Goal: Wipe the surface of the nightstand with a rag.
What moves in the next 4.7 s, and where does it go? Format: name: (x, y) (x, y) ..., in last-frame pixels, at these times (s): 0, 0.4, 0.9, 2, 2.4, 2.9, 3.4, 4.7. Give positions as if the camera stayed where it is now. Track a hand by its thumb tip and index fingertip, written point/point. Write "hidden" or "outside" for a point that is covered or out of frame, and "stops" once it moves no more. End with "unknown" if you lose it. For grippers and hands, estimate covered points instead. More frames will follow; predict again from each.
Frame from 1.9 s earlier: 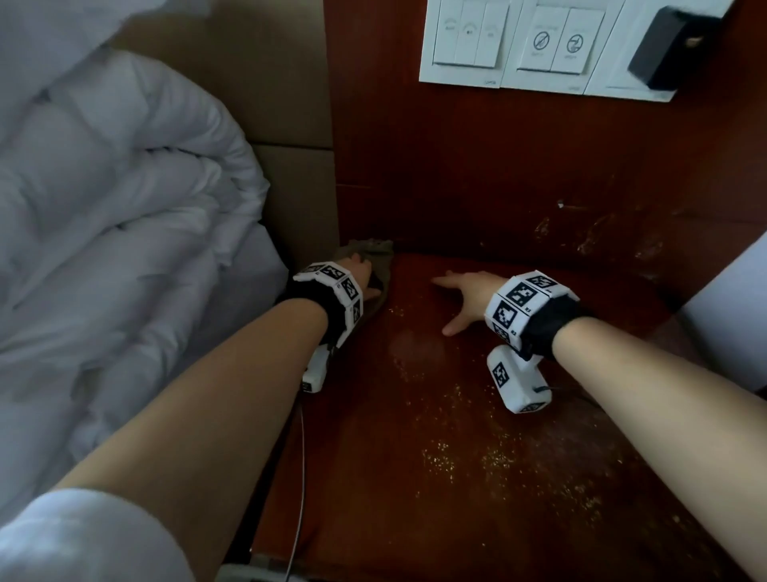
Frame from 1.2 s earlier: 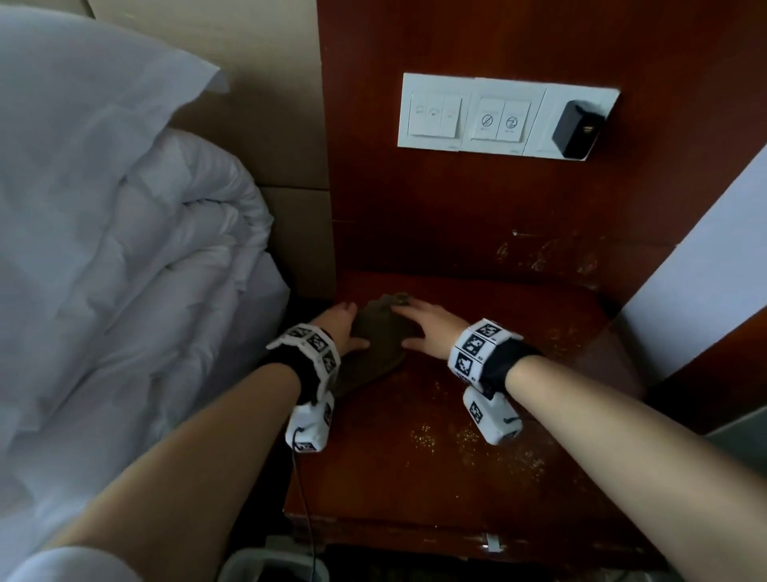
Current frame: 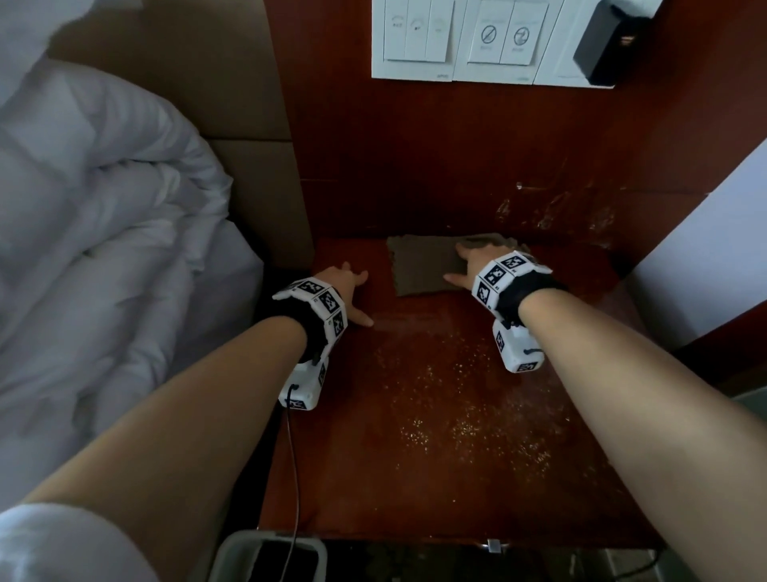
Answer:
olive-brown rag: (453, 263) (460, 277) (468, 282) (521, 278) (526, 266) (547, 298) (546, 265) (556, 295)
left hand: (371, 323)/(366, 267) (370, 325)/(364, 265) (374, 322)/(361, 265) (384, 310)/(359, 260) stops
right hand: (446, 275)/(460, 240) (449, 297)/(460, 255) (460, 300)/(470, 258) (511, 296)/(525, 257) (515, 286)/(532, 251) (536, 317)/(554, 280) (533, 277)/(556, 247) (545, 313)/(567, 276)

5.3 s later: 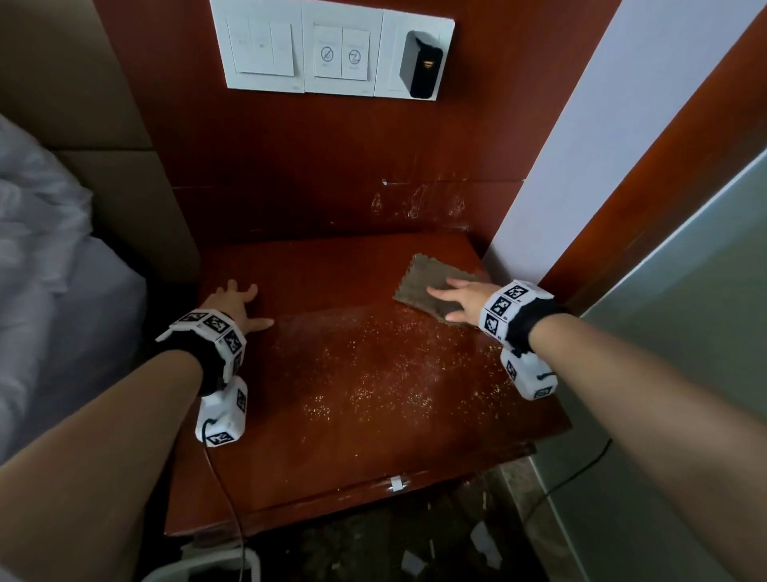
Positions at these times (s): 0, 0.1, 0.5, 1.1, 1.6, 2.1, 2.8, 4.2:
olive-brown rag: (446, 292) (446, 288) (450, 277) (466, 308) (467, 298) (477, 325) (459, 298) (403, 300)
left hand: (271, 318)/(252, 280) (274, 317)/(253, 280) (275, 318)/(255, 279) (286, 333)/(280, 309) (324, 323)/(309, 295) (331, 345)/(309, 297) (326, 350)/(309, 295) (296, 350)/(279, 292)
right hand: (446, 314)/(428, 285) (448, 312)/(429, 283) (447, 301)/(433, 274) (463, 335)/(447, 302) (462, 324)/(451, 293) (471, 354)/(457, 317) (454, 323)/(441, 291) (396, 326)/(377, 295)

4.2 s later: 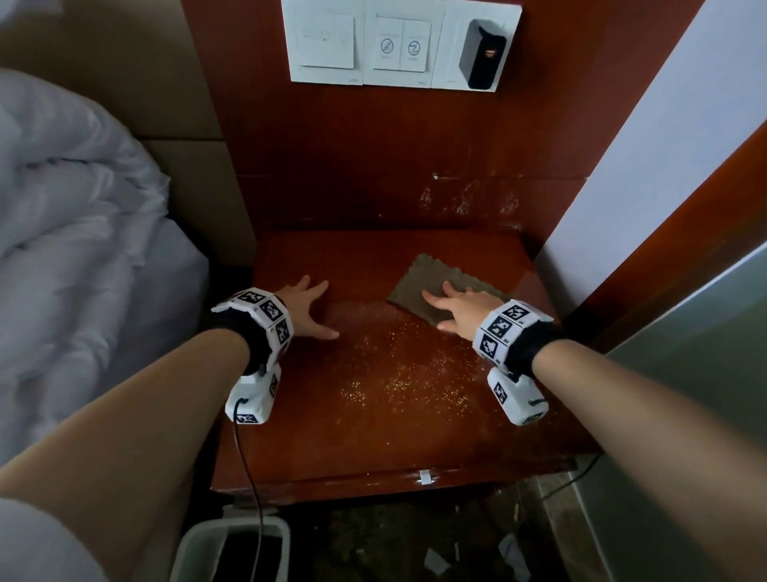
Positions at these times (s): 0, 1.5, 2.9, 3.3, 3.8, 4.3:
olive-brown rag: (446, 296) (404, 284) (382, 289) (474, 291) (505, 331) (500, 319)
left hand: (337, 336)/(326, 279) (309, 353)/(308, 289) (310, 352)/(309, 287) (311, 351)/(309, 286) (309, 349)/(308, 285) (311, 356)/(311, 296)
right hand: (437, 321)/(420, 289) (395, 309)/(380, 280) (375, 318)/(357, 287) (465, 316)/(452, 284) (494, 361)/(478, 324) (490, 349)/(473, 313)

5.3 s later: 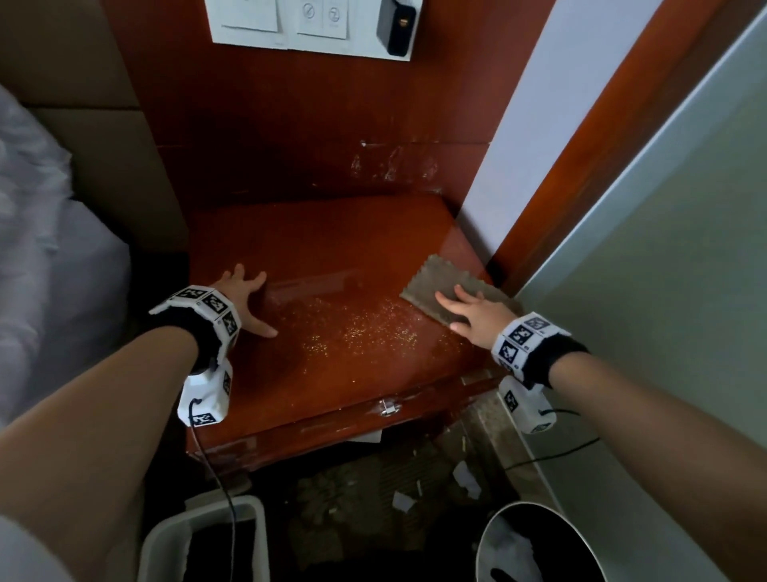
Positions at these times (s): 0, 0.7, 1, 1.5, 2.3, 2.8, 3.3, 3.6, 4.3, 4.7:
olive-brown rag: (458, 296) (452, 285) (452, 309) (448, 338) (460, 333) (439, 318) (402, 259) (391, 270) (357, 271) (352, 256)
right hand: (451, 323)/(435, 292) (442, 308)/(428, 280) (441, 335)/(426, 303) (433, 364)/(415, 332) (444, 358)/(427, 327) (421, 341)/(406, 309) (392, 278)/(383, 254) (380, 295)/(364, 268) (344, 296)/(324, 271) (338, 283)/(317, 257)

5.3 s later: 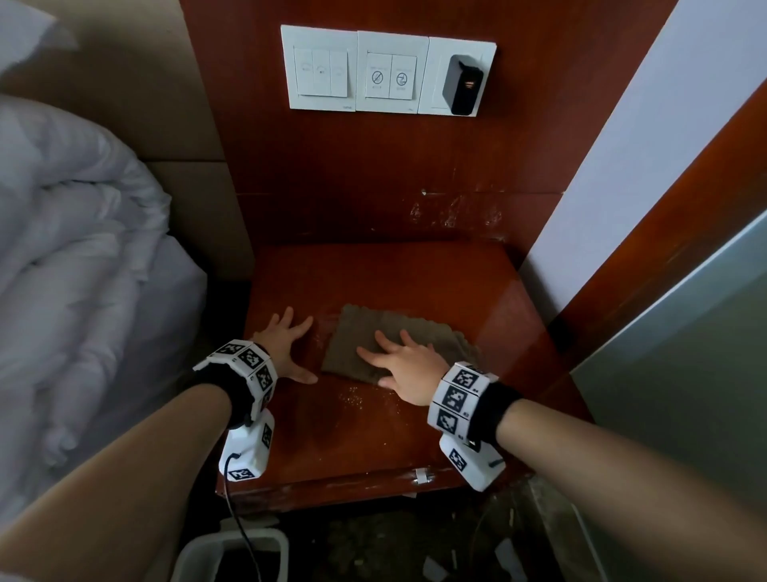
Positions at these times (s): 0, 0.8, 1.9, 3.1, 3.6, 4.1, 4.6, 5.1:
olive-brown rag: (395, 349) (382, 317) (387, 331) (326, 354) (343, 335) (342, 352) (333, 384) (340, 361)
left hand: (315, 383)/(309, 314) (315, 382)/(310, 314) (373, 351)/(391, 326) (323, 403)/(327, 348) (341, 372)/(342, 318) (341, 395)/(344, 339) (334, 430)/(338, 368) (344, 402)/(343, 343)
right hand: (380, 378)/(356, 348) (366, 347)/(343, 320) (448, 365)/(466, 317) (448, 351)/(464, 312) (449, 351)/(464, 312) (448, 352)/(464, 314) stops

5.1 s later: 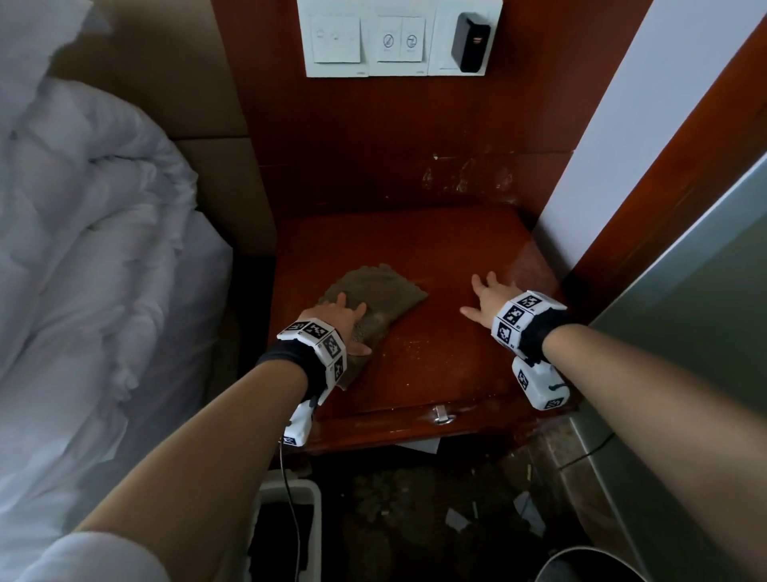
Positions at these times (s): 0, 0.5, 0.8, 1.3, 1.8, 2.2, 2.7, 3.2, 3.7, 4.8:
olive-brown rag: (362, 316) (377, 282) (377, 295) (374, 330) (382, 319) (401, 281) (407, 264) (406, 301) (394, 321) (458, 275)
left hand: (367, 351)/(363, 300) (381, 312)/(375, 267) (380, 331)/(377, 285) (380, 370)/(377, 319) (397, 351)/(386, 303) (416, 309)/(405, 268) (418, 293)/(411, 254) (410, 336)/(409, 292) (352, 324)/(352, 283) (362, 340)/(354, 281)
right hand: (461, 308)/(476, 276) (462, 308)/(475, 274) (460, 309)/(474, 274) (466, 314)/(476, 282) (467, 321)/(474, 286) (463, 315)/(468, 277) (458, 311)/(463, 272) (462, 305)/(469, 271) (390, 329)/(391, 291) (440, 294)/(463, 255)

